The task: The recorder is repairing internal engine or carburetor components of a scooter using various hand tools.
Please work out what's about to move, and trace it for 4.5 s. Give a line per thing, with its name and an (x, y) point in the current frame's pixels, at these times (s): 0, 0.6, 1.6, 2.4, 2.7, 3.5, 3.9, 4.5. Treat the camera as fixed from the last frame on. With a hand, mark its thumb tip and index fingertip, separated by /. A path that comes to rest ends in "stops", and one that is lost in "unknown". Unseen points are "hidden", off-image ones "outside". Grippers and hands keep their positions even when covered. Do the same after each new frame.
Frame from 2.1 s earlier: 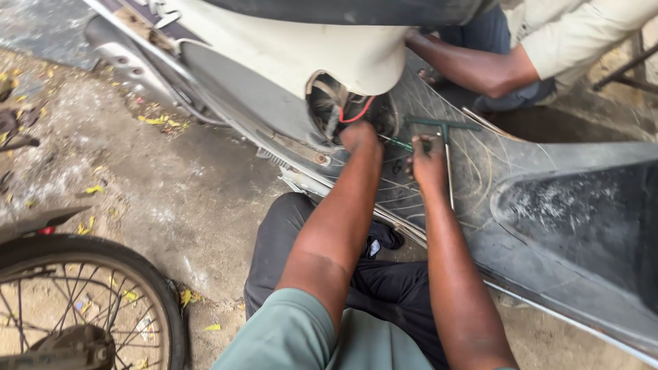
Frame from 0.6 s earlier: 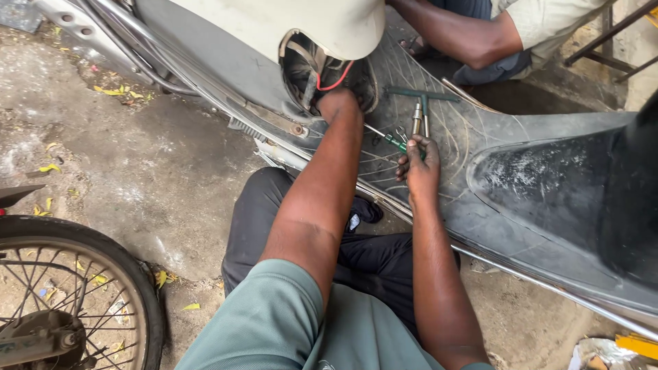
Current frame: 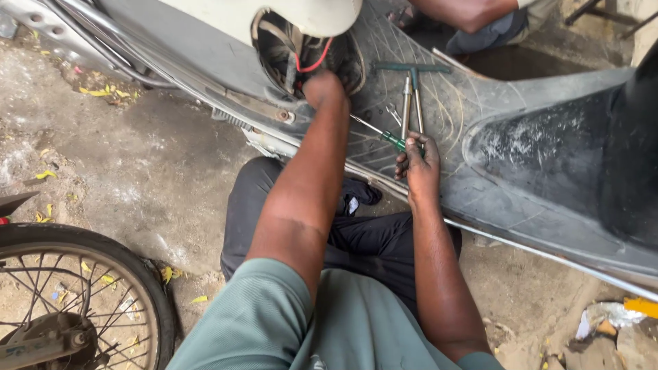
green-handled screwdriver: (389, 137) (409, 159) (395, 164) (382, 112) (364, 102) (365, 91) stops
left hand: (323, 73)/(328, 84) (317, 67)/(325, 71) (320, 71)/(327, 73) (302, 80)/(324, 64) (302, 80)/(326, 66) (305, 79)/(325, 66) stops
right hand: (409, 143)/(408, 138) (431, 166)/(429, 160) (418, 172)/(415, 166) (401, 125)/(399, 116) (381, 108)/(382, 103) (378, 100)/(396, 87) (386, 85)/(389, 87) (384, 82)/(390, 77)

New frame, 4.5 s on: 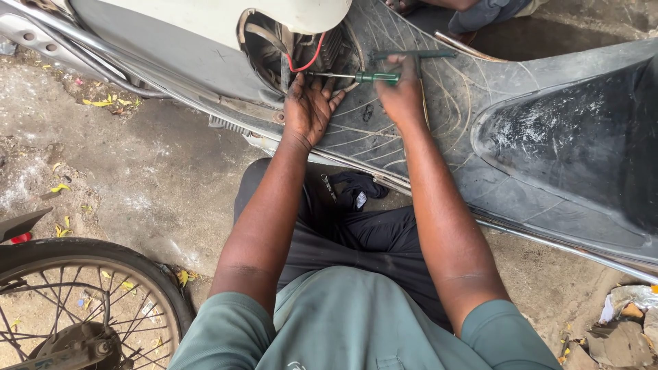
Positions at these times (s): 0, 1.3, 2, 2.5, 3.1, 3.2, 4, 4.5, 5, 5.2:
green-handled screwdriver: (359, 77) (360, 85) (361, 85) (362, 89) (370, 101) (373, 112) (413, 224) (421, 228) (426, 232) (427, 224)
left hand: (297, 72)/(315, 56) (317, 67)/(321, 69) (319, 64)/(317, 72) (321, 66)/(317, 75) (310, 67)/(314, 70) (309, 68)/(315, 71) (373, 100)/(369, 100) (379, 107)/(378, 106) (382, 120)/(381, 110) (379, 116)/(379, 110)
right hand: (379, 70)/(385, 64) (369, 84)/(385, 68) (368, 87)/(373, 83) (368, 93)/(375, 89) (372, 107)/(380, 101) (380, 121)/(388, 115) (431, 227)/(428, 224) (439, 230)/(433, 225) (443, 236)/(436, 228) (444, 237)/(441, 229)

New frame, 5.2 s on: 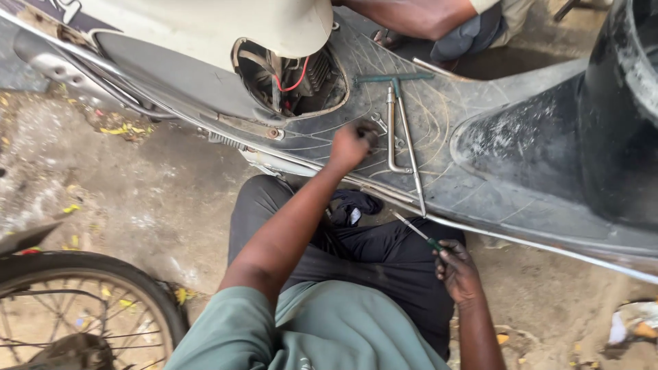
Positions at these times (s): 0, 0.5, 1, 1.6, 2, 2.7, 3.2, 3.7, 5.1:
green-handled screwdriver: (428, 239) (374, 128) (348, 101) (346, 85) (347, 84) (347, 81) (340, 83) (348, 80) (342, 84)
left hand: (372, 137)/(372, 132) (315, 101)/(324, 96) (321, 89)/(330, 89) (323, 86)/(332, 89) (327, 88)/(333, 92) (318, 84)/(322, 86) (301, 85)/(313, 81) (298, 79)/(307, 82) (290, 83)/(304, 84)
right hand: (445, 252)/(442, 244) (385, 138)/(386, 127) (356, 107)/(358, 99) (362, 82)/(374, 77) (357, 82)/(364, 84) (361, 78)/(367, 83) (350, 80)/(364, 80) (354, 83)/(367, 80) (350, 84)/(354, 84)

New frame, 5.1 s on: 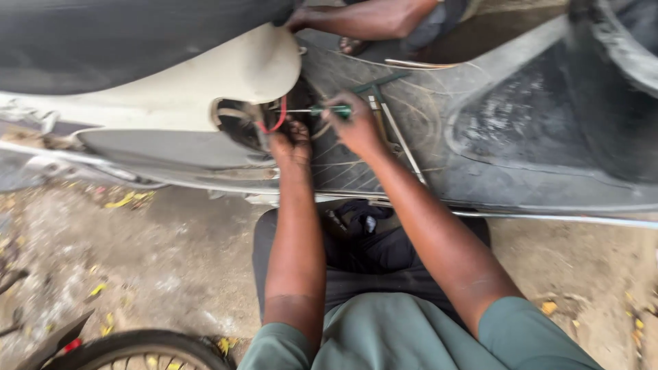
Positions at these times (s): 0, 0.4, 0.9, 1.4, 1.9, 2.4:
green-handled screwdriver: (316, 110) (315, 109) (314, 113) (414, 153) (419, 177) (428, 139)
left hand: (265, 117)/(278, 114) (266, 113)/(274, 112) (266, 111)/(274, 110) (263, 108)/(268, 107) (320, 119)/(320, 118) (358, 155)/(347, 139)
right hand: (323, 108)/(327, 107) (321, 112)/(336, 100) (324, 112)/(333, 109) (435, 158)/(436, 156) (439, 186)/(440, 179) (426, 180)/(428, 157)

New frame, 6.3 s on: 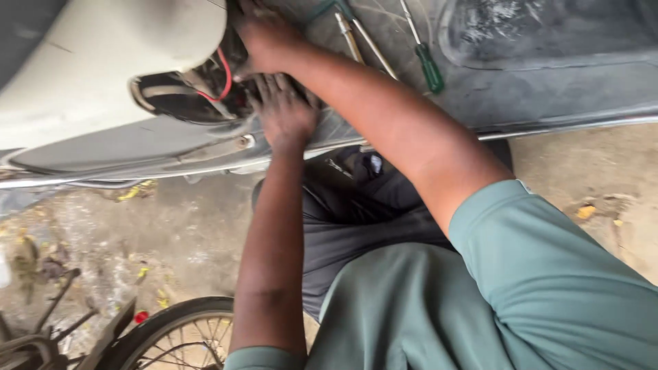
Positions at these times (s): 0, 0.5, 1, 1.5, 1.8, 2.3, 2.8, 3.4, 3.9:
left hand: (310, 89)/(277, 69) (315, 91)/(279, 66) (313, 90)/(281, 69) (319, 95)/(288, 69) (316, 96)/(286, 78) (314, 102)/(288, 83) (316, 105)/(288, 80) (314, 87)/(281, 76) (310, 87)/(265, 68)

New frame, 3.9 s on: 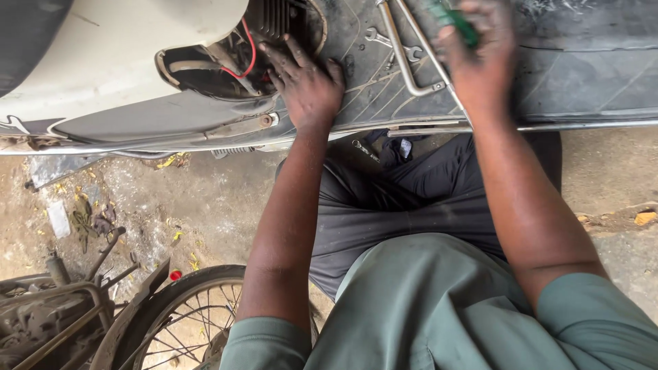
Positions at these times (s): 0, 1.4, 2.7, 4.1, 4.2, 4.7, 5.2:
green-handled screwdriver: (444, 14) (298, 42) (298, 21) (297, 29) (296, 27) stops
right hand: (449, 25)/(459, 13) (330, 47)/(331, 38) (317, 28)/(332, 4) (317, 34)/(333, 17) (311, 33)/(329, 16) (308, 28)/(327, 12) (304, 26)/(324, 11)

